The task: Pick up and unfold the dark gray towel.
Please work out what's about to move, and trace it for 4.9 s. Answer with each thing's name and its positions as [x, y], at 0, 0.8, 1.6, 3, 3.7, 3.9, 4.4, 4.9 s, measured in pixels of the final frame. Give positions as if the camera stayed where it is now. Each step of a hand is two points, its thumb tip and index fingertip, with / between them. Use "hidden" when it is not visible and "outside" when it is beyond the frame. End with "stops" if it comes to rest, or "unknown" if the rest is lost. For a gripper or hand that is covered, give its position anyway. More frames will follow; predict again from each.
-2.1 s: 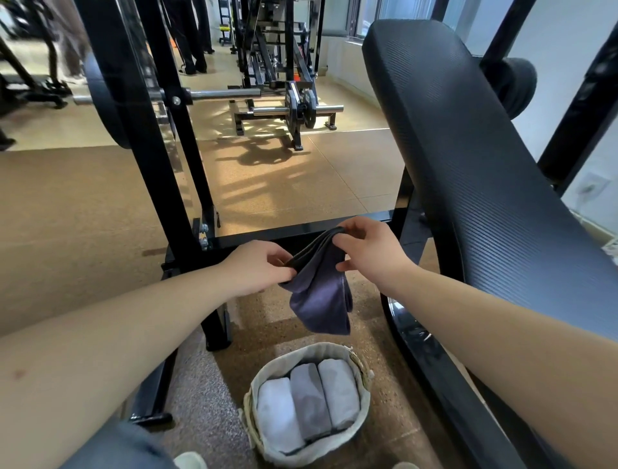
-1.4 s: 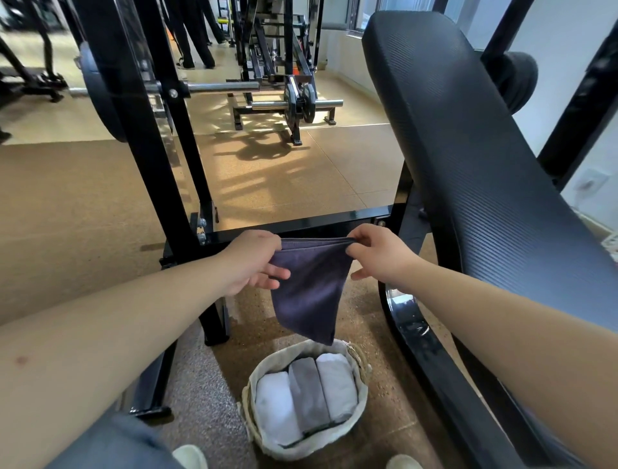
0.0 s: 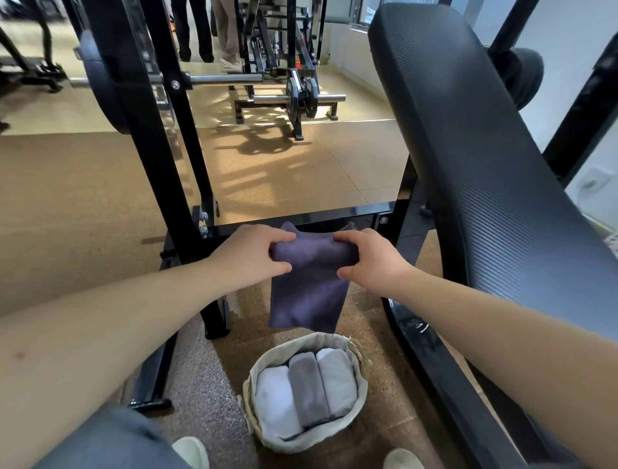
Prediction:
dark purple-gray towel: [309, 278] [306, 278] [306, 277] [313, 275] [311, 268] [312, 269] [311, 271] [311, 260]
left hand: [290, 264]/[294, 230] [280, 240]/[276, 247] [279, 232]/[271, 217] [295, 272]/[299, 232] [287, 236]/[290, 221] [283, 233]/[282, 213] [280, 246]/[286, 222] [280, 243]/[293, 230]
right hand: [340, 269]/[334, 231] [345, 247]/[343, 245] [345, 248]/[348, 219] [341, 271]/[331, 234] [343, 243]/[340, 240] [349, 233]/[345, 227] [342, 244]/[341, 229] [341, 257]/[329, 233]

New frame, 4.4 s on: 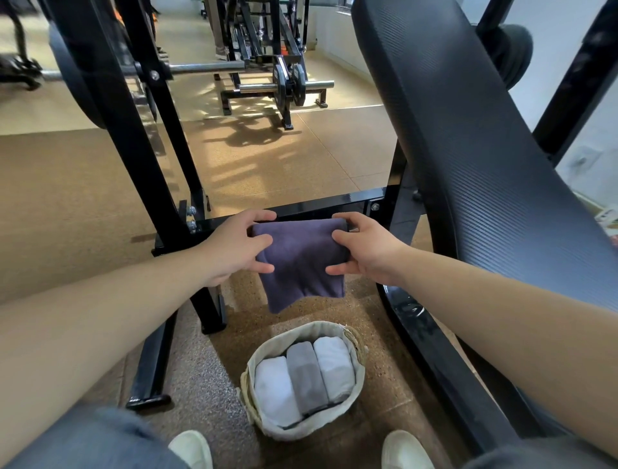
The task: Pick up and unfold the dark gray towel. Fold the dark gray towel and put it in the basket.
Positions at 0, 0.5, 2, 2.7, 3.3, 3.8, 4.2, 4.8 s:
dark purple-gray towel: [301, 261] [301, 250] [310, 247] [309, 250] [309, 242] [310, 250] [322, 248] [304, 249]
left hand: [269, 237]/[274, 212] [268, 234]/[281, 220] [257, 230]/[281, 216] [280, 242]/[289, 215] [289, 245]/[288, 224] [281, 255]/[290, 228] [267, 244]/[277, 219] [313, 239]/[293, 216]
right hand: [331, 232]/[330, 217] [331, 246]/[318, 221] [344, 253]/[330, 208] [330, 255]/[325, 214] [347, 240]/[333, 220] [328, 247]/[334, 220] [345, 249]/[344, 230] [303, 269]/[307, 266]

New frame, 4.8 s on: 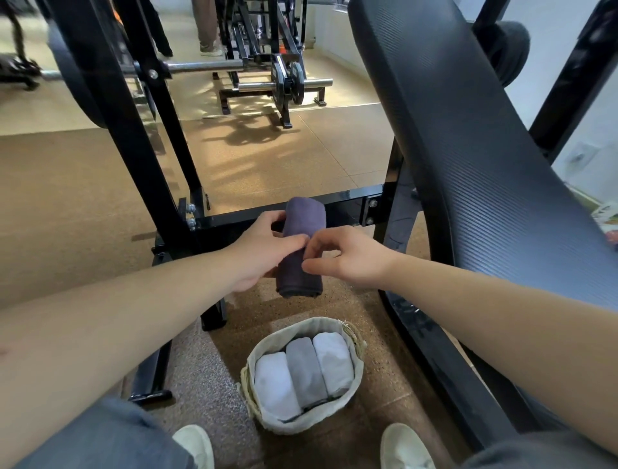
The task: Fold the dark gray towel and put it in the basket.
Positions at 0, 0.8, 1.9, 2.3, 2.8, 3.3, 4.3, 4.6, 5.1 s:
dark purple-gray towel: [302, 244] [310, 265] [299, 360] [287, 372] [286, 375] [284, 366] [300, 384] stops
left hand: [310, 234]/[291, 212] [305, 228]/[294, 223] [276, 389]/[279, 377] [276, 400]/[273, 390] [275, 402]/[278, 387] [275, 398]/[278, 385] [282, 343]/[295, 324] [319, 306]/[326, 286] [475, 290]/[496, 262]
right hand: [300, 263]/[304, 261] [316, 282]/[312, 215] [306, 374]/[295, 325] [294, 387]/[283, 339] [294, 386]/[287, 341] [290, 395]/[281, 357] [309, 337]/[300, 314] [352, 309]/[336, 273] [547, 298]/[520, 261]

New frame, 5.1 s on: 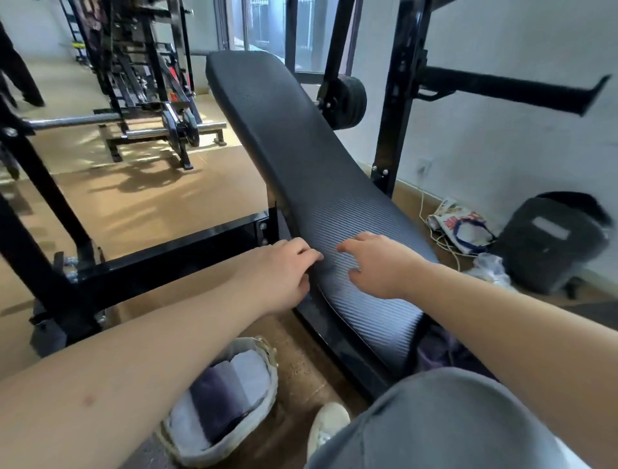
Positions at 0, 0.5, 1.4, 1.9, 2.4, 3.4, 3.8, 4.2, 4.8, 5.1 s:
dark purple-gray towel with fitness lettering: [444, 350] [445, 332] [396, 306] [392, 319] [400, 310] [424, 272] [429, 261] [435, 257] [514, 153] [416, 168]
left hand: [309, 272]/[322, 250] [369, 277]/[384, 260] [377, 264]/[373, 264] [369, 242]/[368, 233] [372, 283]/[372, 274] [377, 243]/[371, 245] [336, 183]/[332, 181] [341, 66]/[334, 74] outside [276, 2]/[279, 11]
right hand: [352, 266]/[339, 246] [455, 320]/[450, 316] [412, 237]/[404, 239] [396, 262]/[377, 229] [407, 230]/[396, 233] [456, 144]/[446, 163] [553, 116]/[532, 121] outside outside outside

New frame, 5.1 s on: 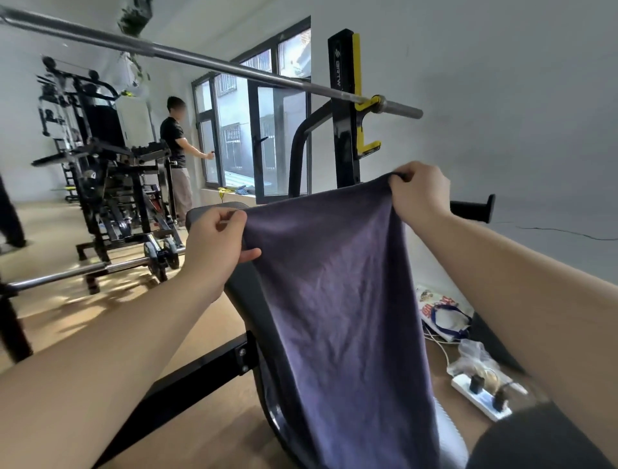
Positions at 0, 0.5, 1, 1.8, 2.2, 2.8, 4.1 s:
dark purple-gray towel with fitness lettering: [348, 329] [308, 324] [290, 314] [293, 317] [301, 324] [304, 331] [291, 329]
left hand: [237, 210]/[240, 212] [218, 250]/[222, 251] [206, 257]/[206, 254] [198, 255]/[204, 250] [223, 267]/[230, 256] [310, 346]/[321, 346] [332, 406]/[341, 383]
right hand: [401, 174]/[391, 172] [332, 218]/[325, 217] [300, 228]/[291, 231] [291, 245]/[289, 253] [309, 258]/[308, 256] [362, 327]/[365, 319] [349, 377]/[350, 365]

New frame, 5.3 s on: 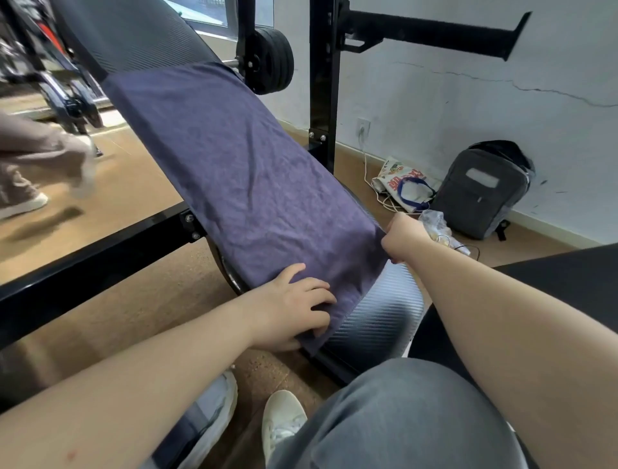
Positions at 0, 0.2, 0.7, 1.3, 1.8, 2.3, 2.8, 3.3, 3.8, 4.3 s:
dark purple-gray towel with fitness lettering: [256, 189] [259, 187] [238, 163] [230, 153] [225, 151] [220, 144] [218, 143] [220, 144] [211, 134] [155, 120]
left hand: [296, 343]/[310, 331] [324, 316]/[318, 308] [267, 200]/[262, 216] [163, 138]/[174, 141] [113, 97]/[124, 102] [92, 85]/[102, 87] [90, 68]/[95, 66] [101, 63]/[107, 56] [93, 75]/[95, 69] outside
right hand: [398, 249]/[393, 243] [395, 232]/[383, 226] [378, 182]/[372, 169] [319, 116]/[318, 130] [289, 71]/[291, 70] [241, 51]/[241, 56] [232, 64]/[231, 66] [230, 64]/[228, 62] [229, 46]/[228, 46] [218, 1]/[215, 5]

